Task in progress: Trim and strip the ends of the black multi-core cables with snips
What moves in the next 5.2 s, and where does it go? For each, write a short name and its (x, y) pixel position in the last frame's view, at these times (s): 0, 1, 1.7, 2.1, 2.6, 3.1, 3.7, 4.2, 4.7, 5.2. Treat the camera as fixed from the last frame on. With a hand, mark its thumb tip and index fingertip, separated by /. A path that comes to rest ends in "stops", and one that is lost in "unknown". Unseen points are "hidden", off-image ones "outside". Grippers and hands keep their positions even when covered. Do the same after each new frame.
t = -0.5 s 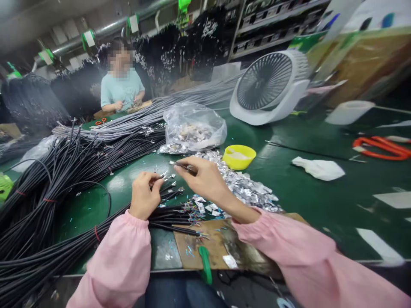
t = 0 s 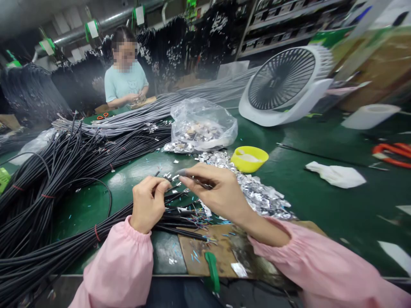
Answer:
small dark thread snips: (202, 181) (189, 178) (183, 182) (193, 179) (184, 183) (184, 185) (206, 190) (190, 174) (197, 166) (189, 181)
left hand: (165, 181)/(170, 187) (163, 184)/(166, 187) (167, 186)/(168, 189) (168, 186)/(170, 187) (166, 186)/(168, 188) (168, 186)/(170, 189) (167, 184)/(174, 196) (171, 185)/(166, 191) (171, 192)/(176, 203) (160, 181)/(166, 190)
right hand: (181, 177)/(178, 180) (186, 179)/(186, 173) (182, 184)/(185, 179) (188, 179)/(189, 175) (185, 184)/(187, 179) (183, 186)/(185, 181) (183, 184)/(178, 183) (169, 177)/(166, 173) (175, 176)/(171, 173) (171, 180)/(168, 184)

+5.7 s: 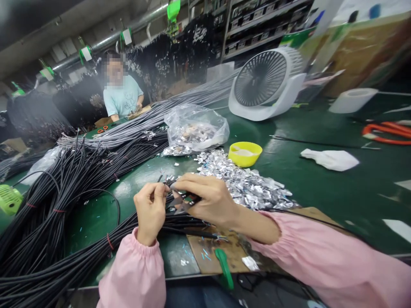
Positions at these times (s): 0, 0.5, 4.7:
small dark thread snips: (186, 197) (173, 182) hidden
left hand: (165, 183)/(170, 193) (166, 181)/(163, 200) (192, 178)/(202, 178)
right hand: (176, 187)/(173, 190) (170, 184)/(176, 181) (163, 174)/(163, 181)

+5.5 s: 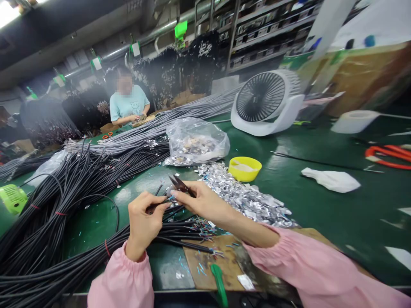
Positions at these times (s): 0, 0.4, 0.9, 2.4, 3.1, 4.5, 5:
small dark thread snips: (183, 187) (188, 199) (185, 197) (187, 200) (186, 188) (195, 198) (196, 199)
left hand: (166, 201)/(168, 203) (165, 201)/(170, 199) (158, 198)/(159, 198) (158, 200)/(167, 203) (166, 202)/(174, 215) (167, 199)/(173, 216) (171, 203)/(176, 209)
right hand: (169, 190)/(180, 201) (173, 193)/(182, 208) (172, 194)/(165, 195) (174, 195)/(167, 198) (166, 194)/(178, 201) (176, 193)/(175, 198) (179, 196)/(179, 202)

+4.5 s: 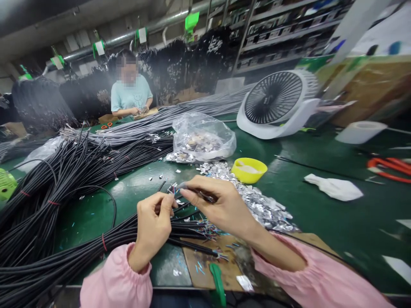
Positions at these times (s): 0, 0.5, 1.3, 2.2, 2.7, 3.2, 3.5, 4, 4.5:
small dark thread snips: (204, 195) (204, 196) (207, 190) (206, 193) (206, 200) (202, 198) (200, 204) (200, 188) (200, 182)
left hand: (171, 194)/(175, 212) (174, 198)/(179, 206) (170, 193)/(177, 209) (175, 193)/(180, 210) (175, 197)/(176, 199) (178, 200)/(175, 206) (175, 199)/(174, 204) (167, 200)/(171, 203) (170, 202)/(176, 203)
right hand: (182, 188)/(180, 194) (186, 191)/(184, 199) (186, 190)/(180, 188) (184, 194)/(175, 183) (187, 192)/(183, 194) (186, 193)/(180, 198) (191, 196)/(180, 199) (181, 192)/(183, 203) (180, 194)/(182, 200)

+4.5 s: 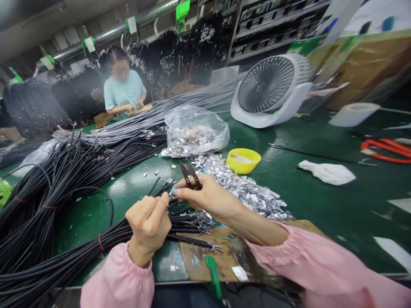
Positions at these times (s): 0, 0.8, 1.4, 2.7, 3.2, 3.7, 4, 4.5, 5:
small dark thread snips: (191, 177) (186, 192) (190, 196) (192, 196) (195, 189) (191, 192) (191, 181) (184, 183) (192, 180)
black multi-core cable: (168, 197) (154, 191) (159, 193) (160, 194) (164, 197) stops
left hand: (163, 199)/(169, 200) (159, 192)/(160, 189) (162, 194)/(163, 189) (160, 190)/(166, 207) (167, 196)/(167, 198) (165, 194)/(170, 202) (167, 194)/(172, 196) (165, 194)/(169, 198) (165, 196)/(168, 198)
right hand: (172, 191)/(175, 196) (172, 188)/(163, 187) (173, 190)/(162, 192) (174, 188)/(167, 192) (171, 186)/(178, 195) (174, 187)/(175, 195) (168, 191)/(176, 192) (166, 192)/(173, 194) (168, 187)/(177, 187)

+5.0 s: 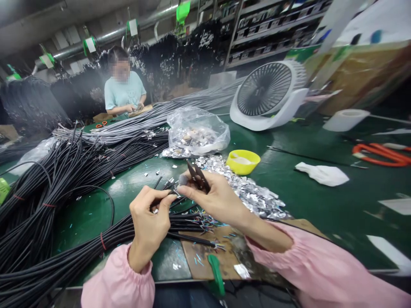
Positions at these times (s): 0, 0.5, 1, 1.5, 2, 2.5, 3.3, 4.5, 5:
small dark thread snips: (198, 178) (192, 176) (214, 164) (200, 183) (201, 184) (196, 184) (198, 188) (200, 183) (203, 183)
left hand: (169, 194)/(172, 196) (171, 193)/(174, 197) (171, 194)/(175, 202) (169, 193)/(173, 199) (170, 194)/(171, 199) (176, 196)/(176, 202) (170, 195)/(171, 200) (166, 193)/(172, 204) (170, 195)/(176, 205)
right hand: (174, 184)/(182, 185) (175, 186)/(181, 189) (192, 169)/(192, 175) (177, 185)/(182, 191) (177, 188)/(183, 194) (177, 181)/(189, 192) (175, 185)/(187, 198) (178, 186)/(177, 191) (178, 190)/(174, 179)

